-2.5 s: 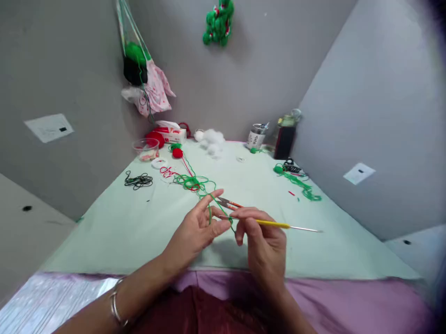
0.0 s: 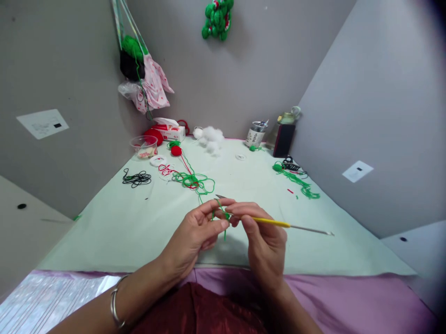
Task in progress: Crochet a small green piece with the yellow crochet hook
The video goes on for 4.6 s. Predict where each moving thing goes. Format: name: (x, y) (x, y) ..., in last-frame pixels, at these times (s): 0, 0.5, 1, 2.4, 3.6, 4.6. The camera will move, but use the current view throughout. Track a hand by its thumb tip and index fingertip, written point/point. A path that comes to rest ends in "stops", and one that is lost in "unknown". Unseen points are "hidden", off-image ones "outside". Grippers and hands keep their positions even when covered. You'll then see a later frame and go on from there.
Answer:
yellow crochet hook: (272, 223) (282, 215) (270, 208) (270, 219) (270, 232) (283, 221)
right hand: (245, 213)/(233, 214) (254, 209)/(242, 210) (256, 207)/(241, 213) (244, 209)/(232, 211) (244, 217)/(234, 213) (255, 215)/(241, 215)

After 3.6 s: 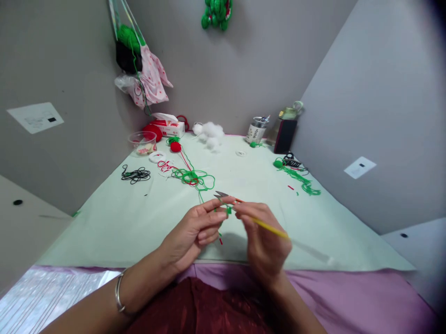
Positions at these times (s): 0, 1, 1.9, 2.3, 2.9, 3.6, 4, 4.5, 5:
yellow crochet hook: (270, 228) (283, 217) (271, 217) (272, 222) (275, 242) (277, 213) (259, 270) (283, 222) (286, 218)
left hand: (232, 212)/(236, 201) (231, 212)/(232, 198) (237, 214)/(238, 200) (234, 211)/(233, 197) (235, 210)/(233, 200) (232, 211)/(225, 187) (227, 210)/(219, 184) (229, 209)/(228, 193) (226, 208)/(229, 198)
right hand: (244, 214)/(234, 209) (255, 211)/(241, 211) (243, 209)/(231, 208) (244, 212)/(233, 211) (244, 223)/(235, 216) (255, 211)/(241, 214) (231, 232)/(223, 223) (255, 213)/(241, 214) (257, 210)/(245, 209)

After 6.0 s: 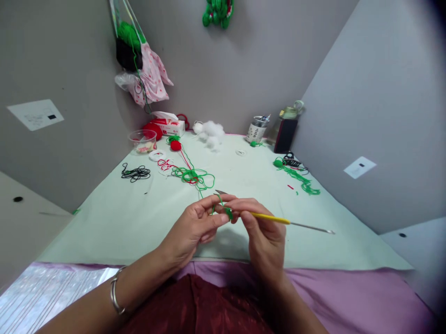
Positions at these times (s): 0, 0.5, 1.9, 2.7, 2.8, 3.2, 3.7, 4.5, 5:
yellow crochet hook: (271, 218) (279, 210) (251, 253) (248, 257) (247, 254) (271, 223) (273, 210) (265, 203) (275, 214)
left hand: (236, 212)/(237, 198) (228, 210)/(234, 199) (230, 210)/(230, 194) (231, 209)/(229, 193) (232, 210)/(234, 199) (237, 212)/(236, 199) (234, 210)/(236, 198) (227, 207)/(230, 196) (227, 208)/(230, 195)
right hand: (243, 208)/(232, 209) (256, 205)/(244, 206) (231, 223)/(221, 215) (228, 225)/(218, 218) (230, 224)/(221, 217) (239, 213)/(228, 209) (253, 204)/(241, 207) (254, 199)/(244, 203) (251, 207)/(241, 209)

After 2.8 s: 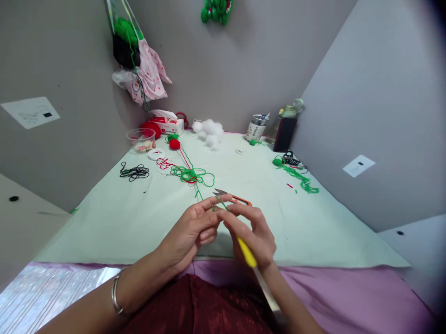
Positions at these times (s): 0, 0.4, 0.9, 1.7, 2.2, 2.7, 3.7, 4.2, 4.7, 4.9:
yellow crochet hook: (247, 252) (270, 221) (273, 209) (265, 201) (275, 213) (267, 202) (282, 223) (282, 224) (281, 216) (271, 219)
left hand: (232, 209)/(234, 197) (236, 211)/(236, 198) (234, 209)/(235, 197) (226, 206)/(229, 194) (226, 207)/(230, 194) (229, 211)/(232, 203) (231, 210)/(233, 199) (224, 207)/(227, 193) (225, 205)/(228, 188) (229, 210)/(231, 194)
right hand: (230, 223)/(220, 215) (239, 212)/(228, 208) (252, 202)/(240, 206) (253, 198)/(243, 202) (251, 205)/(241, 207) (260, 200)/(252, 204) (253, 213)/(242, 214) (251, 215)/(238, 215) (252, 209)/(239, 209) (240, 210)/(229, 208)

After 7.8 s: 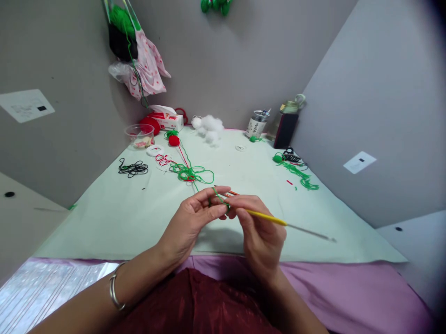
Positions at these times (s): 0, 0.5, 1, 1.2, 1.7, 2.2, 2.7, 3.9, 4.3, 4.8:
yellow crochet hook: (267, 218) (265, 215) (243, 244) (274, 207) (264, 225) (271, 202) (283, 206) (271, 213) (284, 205) (269, 206)
right hand: (235, 209)/(224, 204) (240, 203)/(230, 203) (229, 215)/(220, 209) (252, 203)/(238, 205) (237, 210)/(228, 203) (251, 200)/(239, 202) (255, 202)/(242, 202) (243, 204)/(232, 204) (258, 200)/(244, 201) (245, 200)/(233, 200)

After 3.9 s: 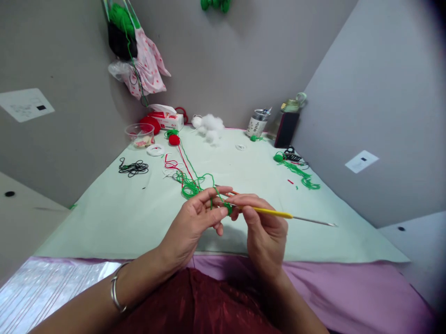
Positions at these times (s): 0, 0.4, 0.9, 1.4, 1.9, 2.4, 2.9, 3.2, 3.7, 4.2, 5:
yellow crochet hook: (272, 212) (285, 205) (270, 205) (265, 250) (271, 214) (270, 206) (270, 201) (278, 207) (273, 232) (270, 232) (273, 210)
small green yarn crochet piece: (229, 209) (224, 201) (229, 207) (226, 209) (229, 210) (228, 207) (228, 206) (226, 207) (223, 207) (223, 208) (230, 215)
left hand: (237, 208)/(236, 190) (229, 200)/(230, 190) (235, 206)/(235, 191) (231, 205)/(231, 187) (238, 208)/(236, 192) (232, 204)/(234, 192) (230, 204)/(229, 191) (230, 204)/(228, 192) (232, 211)/(227, 197) (230, 212)/(228, 194) (236, 215)/(237, 194)
right hand: (243, 203)/(232, 203) (259, 200)/(245, 200) (246, 200)/(233, 199) (233, 220)/(223, 212) (239, 207)/(229, 203) (246, 199)/(235, 200) (254, 197)/(241, 199) (255, 202)/(240, 203) (241, 217)/(228, 215) (239, 217)/(227, 214) (253, 206)/(241, 208)

